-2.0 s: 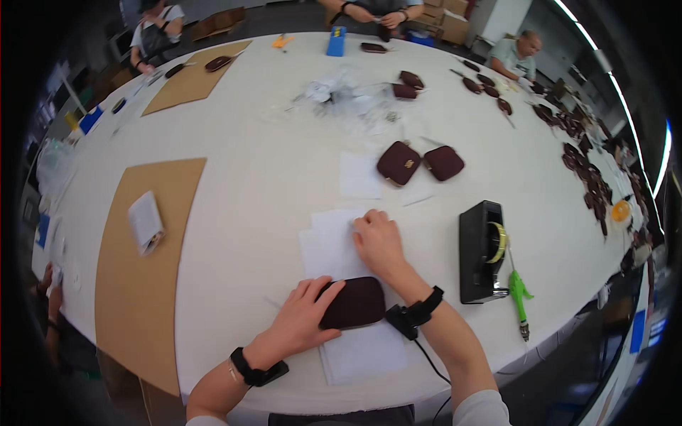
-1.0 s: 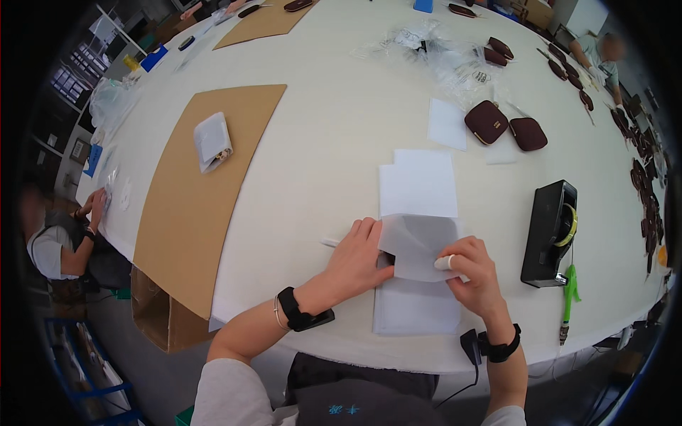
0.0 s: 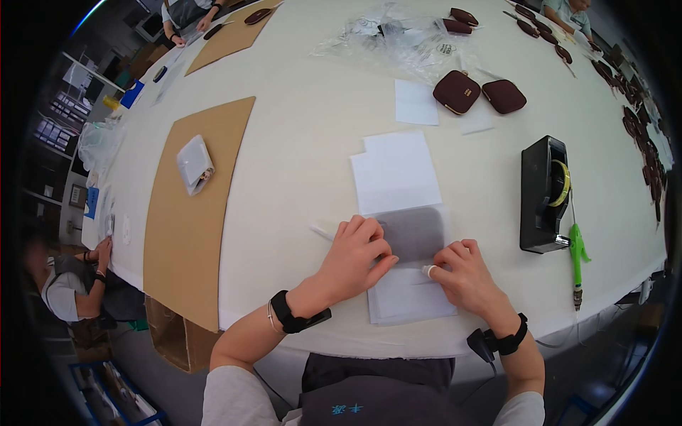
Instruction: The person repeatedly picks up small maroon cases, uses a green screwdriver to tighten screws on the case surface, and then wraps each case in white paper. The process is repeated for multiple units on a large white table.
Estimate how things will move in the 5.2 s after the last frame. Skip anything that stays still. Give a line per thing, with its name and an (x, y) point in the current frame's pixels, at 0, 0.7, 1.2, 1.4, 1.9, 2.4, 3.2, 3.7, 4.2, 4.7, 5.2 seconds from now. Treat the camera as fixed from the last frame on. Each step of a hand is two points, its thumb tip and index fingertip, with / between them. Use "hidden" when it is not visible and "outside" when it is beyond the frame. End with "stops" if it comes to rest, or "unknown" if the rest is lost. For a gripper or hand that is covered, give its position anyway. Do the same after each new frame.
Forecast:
white tissue paper sheet: (409, 247) (403, 250) (409, 251) (408, 252) (414, 253) (413, 253) (409, 242) (411, 234) stops
left hand: (390, 263)/(383, 259) (344, 280)/(344, 268) (382, 278)/(389, 272) (386, 274)/(386, 271) (399, 264)/(396, 257) (399, 260)/(395, 259) (377, 252)/(381, 227) (409, 301)/(424, 276) (395, 299)/(410, 261) (389, 288)/(408, 257) (382, 288)/(405, 258)
right hand: (442, 275)/(432, 273) (405, 259)/(403, 254) (411, 263)/(403, 254) (413, 261)/(403, 254) (432, 266)/(425, 255) (429, 301)/(428, 280) (430, 237)/(437, 223) (431, 236)/(437, 212) (438, 236)/(451, 219) (572, 241)/(578, 232) (557, 230)/(567, 220)

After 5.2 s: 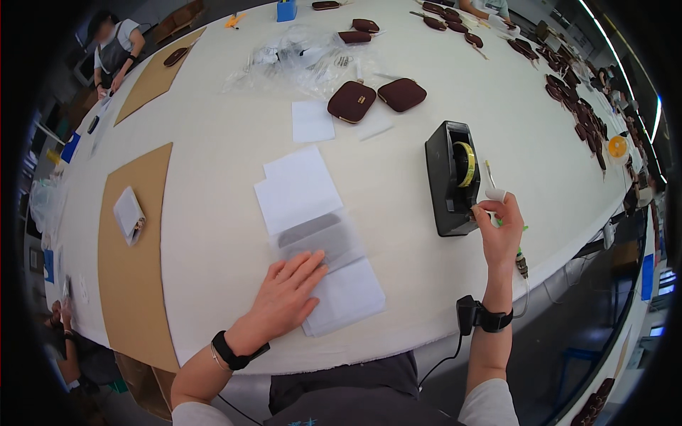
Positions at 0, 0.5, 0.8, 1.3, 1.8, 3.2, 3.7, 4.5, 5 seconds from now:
maroon zip case: (314, 243) (313, 244) (311, 246) (311, 247) (314, 246) (132, 282) stops
white tissue paper sheet: (317, 244) (315, 245) (312, 247) (310, 248) (315, 247) (132, 282) stops
maroon zip case: (352, 101) (352, 101) (352, 101) (352, 101) (352, 101) (358, 100) (336, 196) (436, 361) (414, 354)
green-handled tool with metal shaft: (506, 224) (506, 224) (506, 224) (506, 224) (506, 224) (506, 224) (506, 224) (541, 260) outside
left hand: (311, 302)/(324, 270) (314, 303)/(326, 271) (316, 299)/(328, 269) (319, 300)/(332, 269) (319, 258)/(310, 220) (368, 121)/(356, 89) (299, 147)/(364, 149) (450, 341)/(466, 344) (426, 330)/(436, 339)
right hand: (476, 209)/(485, 196) (478, 237)/(493, 226) (357, 244)/(372, 226) (326, 235)/(329, 212) (484, 185)/(495, 164) (395, 237)/(402, 235) (433, 257)/(433, 252) (528, 275)/(536, 265) outside/(451, 425)

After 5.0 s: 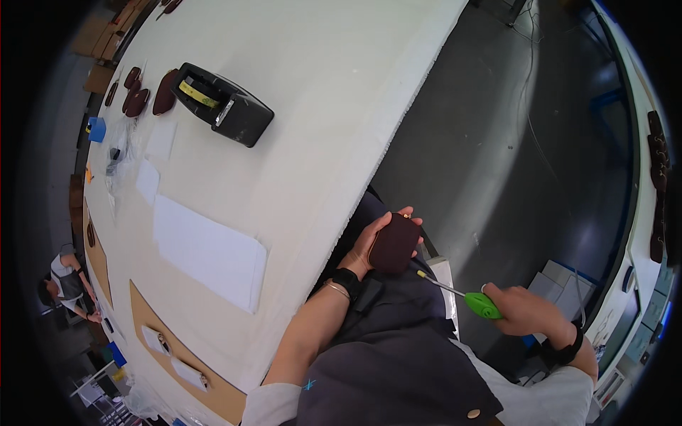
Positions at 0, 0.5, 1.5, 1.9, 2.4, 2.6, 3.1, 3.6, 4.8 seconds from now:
maroon zip case: (393, 244) (390, 243) (390, 244) (414, 257) (394, 253) (391, 255) (381, 253) (382, 252) (186, 362)
green-handled tool with metal shaft: (483, 306) (475, 286) (470, 296) (454, 254) (479, 275) (472, 298) (474, 285) (466, 285) (338, 28)
left hand: (387, 211)/(410, 208) (382, 213)/(405, 208) (382, 214)/(404, 209) (424, 230)/(433, 236) (396, 224)/(422, 227) (390, 224)/(417, 223) (374, 227)/(404, 219) (376, 225)/(406, 217) (175, 332)/(172, 307)
right hand: (502, 313)/(497, 292) (494, 296)/(489, 277) (480, 303)/(478, 285) (440, 269)/(445, 247) (474, 289)/(478, 269) (476, 315)/(474, 294) (482, 301)/(483, 283) (472, 303)/(470, 283) (336, 48)/(343, 25)

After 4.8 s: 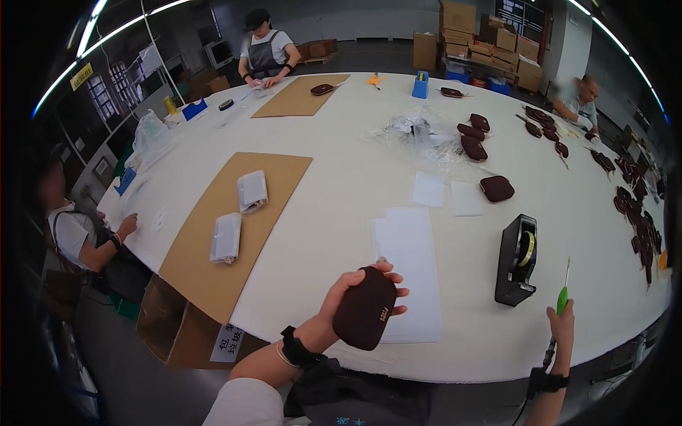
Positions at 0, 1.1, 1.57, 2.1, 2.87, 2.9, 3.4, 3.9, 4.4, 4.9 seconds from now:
maroon zip case: (364, 308) (408, 278) (401, 281) (405, 289) (407, 288) (406, 288) (405, 292) (406, 290) (408, 293) (412, 295)
white tissue paper sheet: (413, 277) (413, 277) (413, 277) (413, 277) (412, 271) (412, 270) (405, 276) (406, 302) (404, 311) (404, 312)
left hand: (360, 273)/(389, 270) (379, 293)/(402, 268) (389, 293)/(390, 271) (390, 305)/(393, 273) (390, 317)/(398, 274) (390, 317)/(398, 275) (382, 312)/(389, 282) (373, 281)/(381, 265) (392, 302)/(396, 276) (375, 317)/(376, 276)
right hand: (550, 309)/(564, 303) (430, 319)/(436, 293) (432, 305)/(443, 280) (447, 288)/(451, 271) (445, 232)/(446, 228) (445, 233)/(445, 228) (429, 292)/(426, 283) (425, 333)/(427, 324) (420, 337)/(421, 324) (413, 323)/(408, 305)

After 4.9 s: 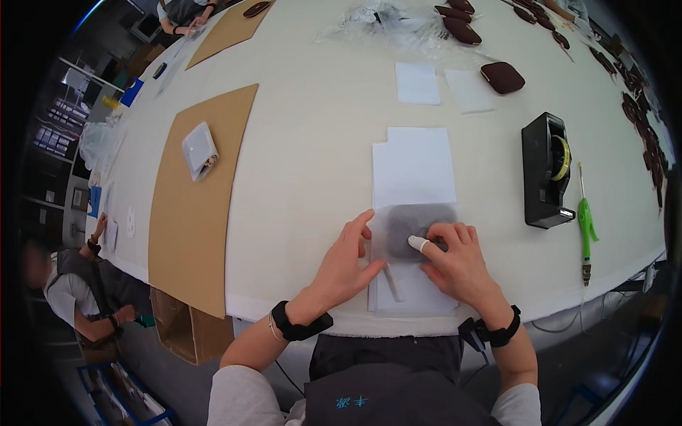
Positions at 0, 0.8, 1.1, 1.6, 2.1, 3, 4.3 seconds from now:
white tissue paper sheet: (413, 253) (415, 253) (417, 252) (415, 252) (416, 252) (418, 252) (420, 237)
left hand: (379, 265)/(368, 213) (375, 277)/(387, 276) (384, 274)/(393, 272) (378, 275)/(387, 277) (394, 268)/(402, 263) (407, 258)/(406, 254) (393, 247)/(382, 244)
right hand: (428, 263)/(418, 245) (424, 258)/(417, 239) (420, 259)/(413, 232) (417, 261)/(413, 229) (425, 259)/(412, 227) (432, 263)/(424, 234) (445, 240)/(454, 240)

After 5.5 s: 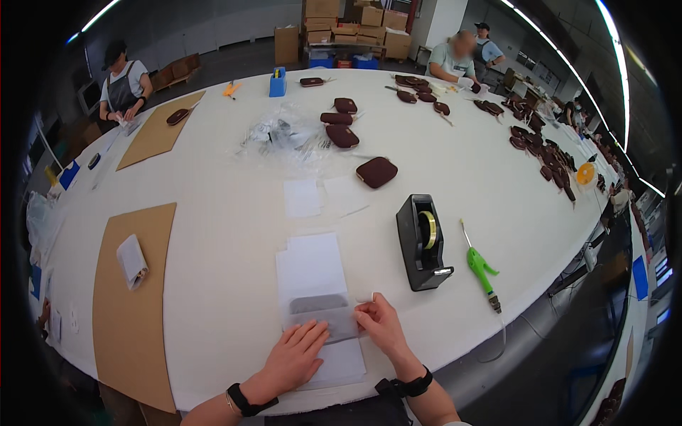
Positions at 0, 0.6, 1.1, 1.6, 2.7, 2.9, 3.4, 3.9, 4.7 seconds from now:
maroon zip case: (320, 317) (322, 316) (324, 318) (326, 317) (325, 317) (324, 316) (325, 314) (331, 314) (155, 310)
white tissue paper sheet: (323, 321) (324, 319) (326, 321) (328, 321) (325, 319) (324, 318) (324, 316) (332, 315) (155, 310)
right hand: (354, 314)/(359, 306) (352, 319)/(363, 310) (357, 319)/(364, 308) (360, 317)/(363, 310) (445, 279)/(458, 270) (442, 290)/(454, 280) (332, 311)/(340, 299) (352, 276)/(361, 262) (379, 308)/(382, 298)

